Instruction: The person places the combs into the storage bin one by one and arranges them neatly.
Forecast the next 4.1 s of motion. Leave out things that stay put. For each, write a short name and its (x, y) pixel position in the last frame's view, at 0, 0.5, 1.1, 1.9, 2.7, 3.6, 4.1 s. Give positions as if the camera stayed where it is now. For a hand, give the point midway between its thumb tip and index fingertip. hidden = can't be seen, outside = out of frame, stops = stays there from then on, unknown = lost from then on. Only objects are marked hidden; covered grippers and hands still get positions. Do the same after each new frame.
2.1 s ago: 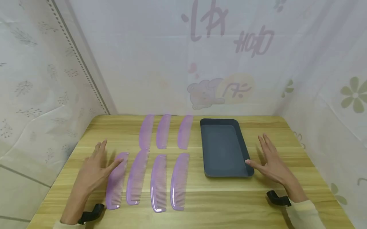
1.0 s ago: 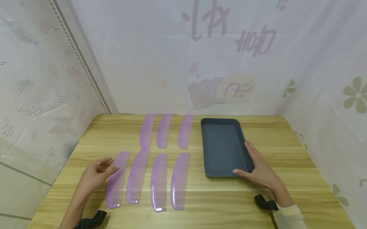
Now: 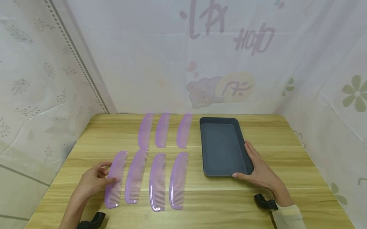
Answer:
translucent purple comb: (115, 179) (116, 178) (115, 178) (118, 173) (130, 165) (148, 159) (159, 157)
left hand: (108, 173) (108, 172) (108, 172) (108, 166) (120, 158) (138, 154) (149, 152)

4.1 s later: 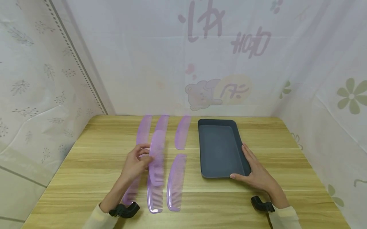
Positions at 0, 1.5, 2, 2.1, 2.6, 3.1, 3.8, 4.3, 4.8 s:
translucent purple comb: (157, 158) (195, 158) (204, 155) (205, 154) (213, 148) (220, 146) (227, 146) (232, 147) (231, 147)
left hand: (147, 153) (187, 152) (197, 148) (198, 147) (205, 141) (212, 138) (220, 139) (224, 139) (224, 139)

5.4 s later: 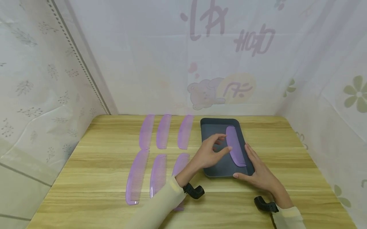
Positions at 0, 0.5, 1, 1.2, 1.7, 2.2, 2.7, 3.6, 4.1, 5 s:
left hand: (225, 142) (214, 142) (198, 144) (193, 144) (179, 146) (164, 147) (138, 148) (129, 161) (130, 166) (130, 166)

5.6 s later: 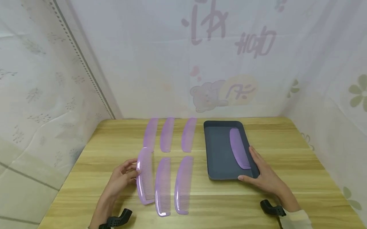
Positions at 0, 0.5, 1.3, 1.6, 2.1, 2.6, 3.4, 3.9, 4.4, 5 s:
translucent purple comb: (146, 176) (151, 172) (168, 166) (174, 164) (182, 158) (189, 154) (205, 147) (212, 145) (218, 145) (222, 148)
left hand: (134, 166) (140, 163) (158, 156) (164, 153) (172, 147) (180, 144) (196, 137) (204, 134) (210, 135) (216, 137)

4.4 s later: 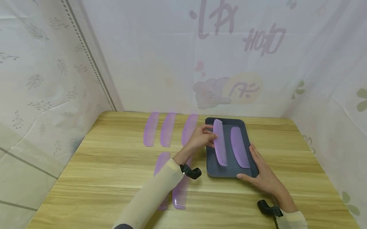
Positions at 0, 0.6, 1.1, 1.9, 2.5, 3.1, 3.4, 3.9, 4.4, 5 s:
translucent purple comb: (220, 142) (224, 145) stops
left hand: (212, 133) (218, 135) (220, 134) (218, 129) (208, 135) (193, 138) (181, 139) (168, 145) (166, 155) (159, 158)

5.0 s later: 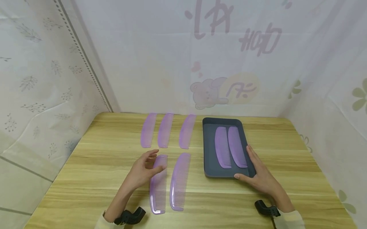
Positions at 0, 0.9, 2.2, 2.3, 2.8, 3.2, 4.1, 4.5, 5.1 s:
translucent purple comb: (158, 184) (160, 185) (162, 180) (163, 179) (164, 173) (166, 168) (176, 161) (184, 157) (196, 149)
left hand: (156, 159) (157, 172) (153, 165) (153, 163) (154, 158) (155, 154) (165, 147) (174, 144) (186, 137)

